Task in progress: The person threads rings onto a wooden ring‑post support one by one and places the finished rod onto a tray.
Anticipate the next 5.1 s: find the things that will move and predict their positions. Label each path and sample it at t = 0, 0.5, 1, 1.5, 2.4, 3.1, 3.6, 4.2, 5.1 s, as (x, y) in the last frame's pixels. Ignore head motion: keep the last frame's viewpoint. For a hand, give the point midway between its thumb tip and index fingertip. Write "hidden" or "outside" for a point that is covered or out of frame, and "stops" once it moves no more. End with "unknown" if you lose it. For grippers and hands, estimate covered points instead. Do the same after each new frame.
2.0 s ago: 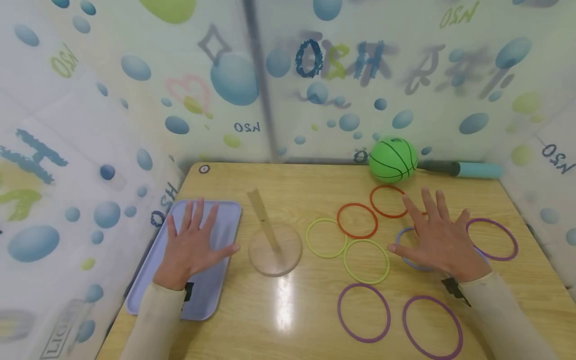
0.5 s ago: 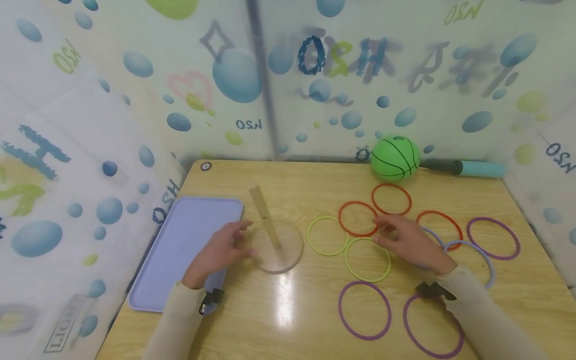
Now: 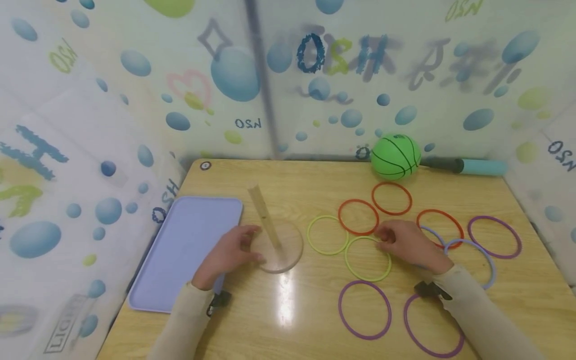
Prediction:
yellow-green plastic ring: (368, 258) (367, 258) (362, 258) (350, 248) (305, 211) (253, 196) (270, 215) (287, 239) (291, 243)
right hand: (372, 241) (372, 242) (367, 240) (359, 231) (325, 194) (275, 185) (285, 206) (298, 228) (313, 224)

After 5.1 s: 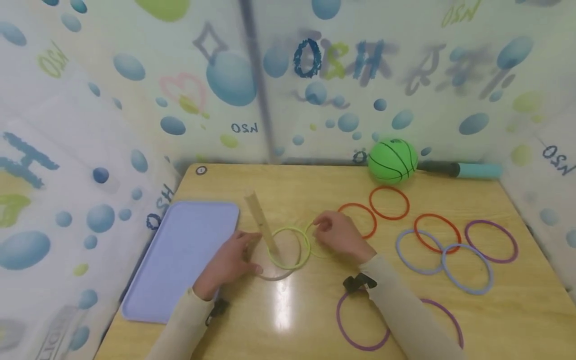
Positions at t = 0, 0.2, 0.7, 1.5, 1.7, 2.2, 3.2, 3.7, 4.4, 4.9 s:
yellow-green plastic ring: (324, 239) (324, 239) (328, 240) (333, 240) (339, 235) (339, 226) (306, 199) (265, 192) (271, 227) (285, 242)
right hand: (310, 229) (314, 220) (317, 220) (328, 218) (334, 214) (344, 208) (327, 191) (291, 185) (288, 217) (298, 234)

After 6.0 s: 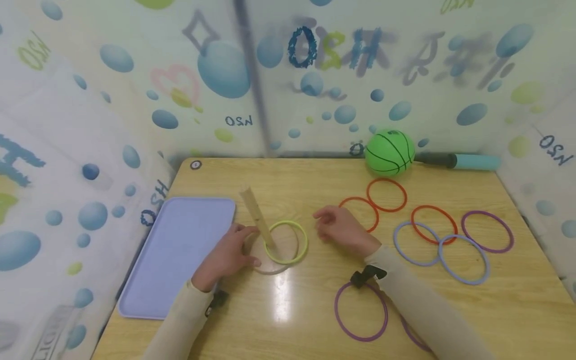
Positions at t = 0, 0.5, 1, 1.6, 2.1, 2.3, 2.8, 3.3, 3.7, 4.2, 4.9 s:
red plastic ring: (358, 215) (358, 215) (358, 215) (357, 220) (346, 218) (336, 217) (321, 215) (306, 211) (267, 201) (275, 215) (287, 238)
right hand: (312, 224) (337, 197) (352, 190) (352, 201) (348, 202) (344, 203) (335, 203) (330, 200) (294, 193) (293, 206) (299, 227)

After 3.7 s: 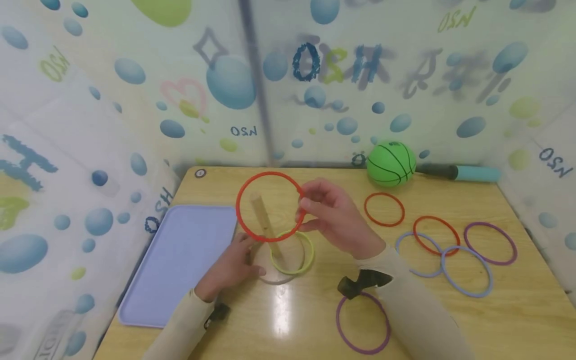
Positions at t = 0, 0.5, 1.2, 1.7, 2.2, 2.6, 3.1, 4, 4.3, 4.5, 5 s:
red plastic ring: (271, 206) (278, 221) (290, 246) (292, 249) stops
purple plastic ring: (364, 323) (364, 323) (364, 323) (364, 323) (364, 323) (364, 323) (364, 323) (355, 297) (349, 283) (345, 269) (341, 238)
right hand: (298, 200) (296, 213) (302, 235) (303, 239) (317, 243) (339, 261) (349, 290) (356, 274) (354, 262) (355, 250) (357, 226)

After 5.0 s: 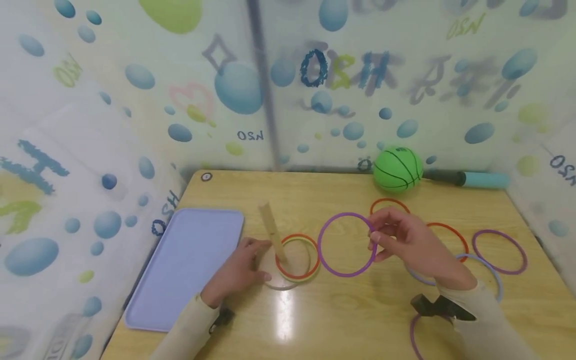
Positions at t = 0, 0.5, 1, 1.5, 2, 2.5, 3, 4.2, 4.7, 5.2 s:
purple plastic ring: (347, 244) (330, 215) (283, 202) (282, 219) (295, 238) (297, 252) stops
right hand: (364, 232) (351, 206) (305, 194) (299, 210) (308, 229) (307, 240) (310, 244) (390, 255) (424, 291) (425, 306)

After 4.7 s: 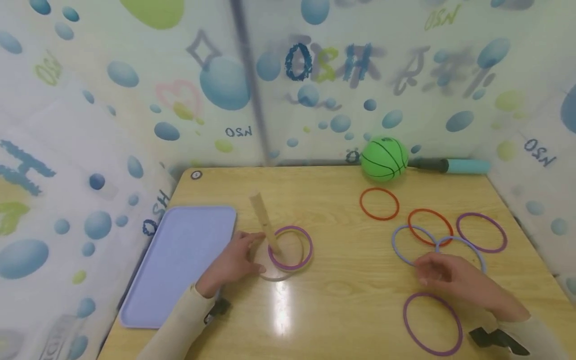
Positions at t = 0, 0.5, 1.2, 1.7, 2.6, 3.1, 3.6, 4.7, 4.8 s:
purple plastic ring: (433, 323) (431, 324) (394, 274) (378, 245) (341, 200) (300, 186) (269, 197) (288, 239) (289, 242)
right hand: (412, 275) (415, 289) (404, 261) (394, 238) (362, 197) (321, 184) (289, 192) (299, 229) (300, 232)

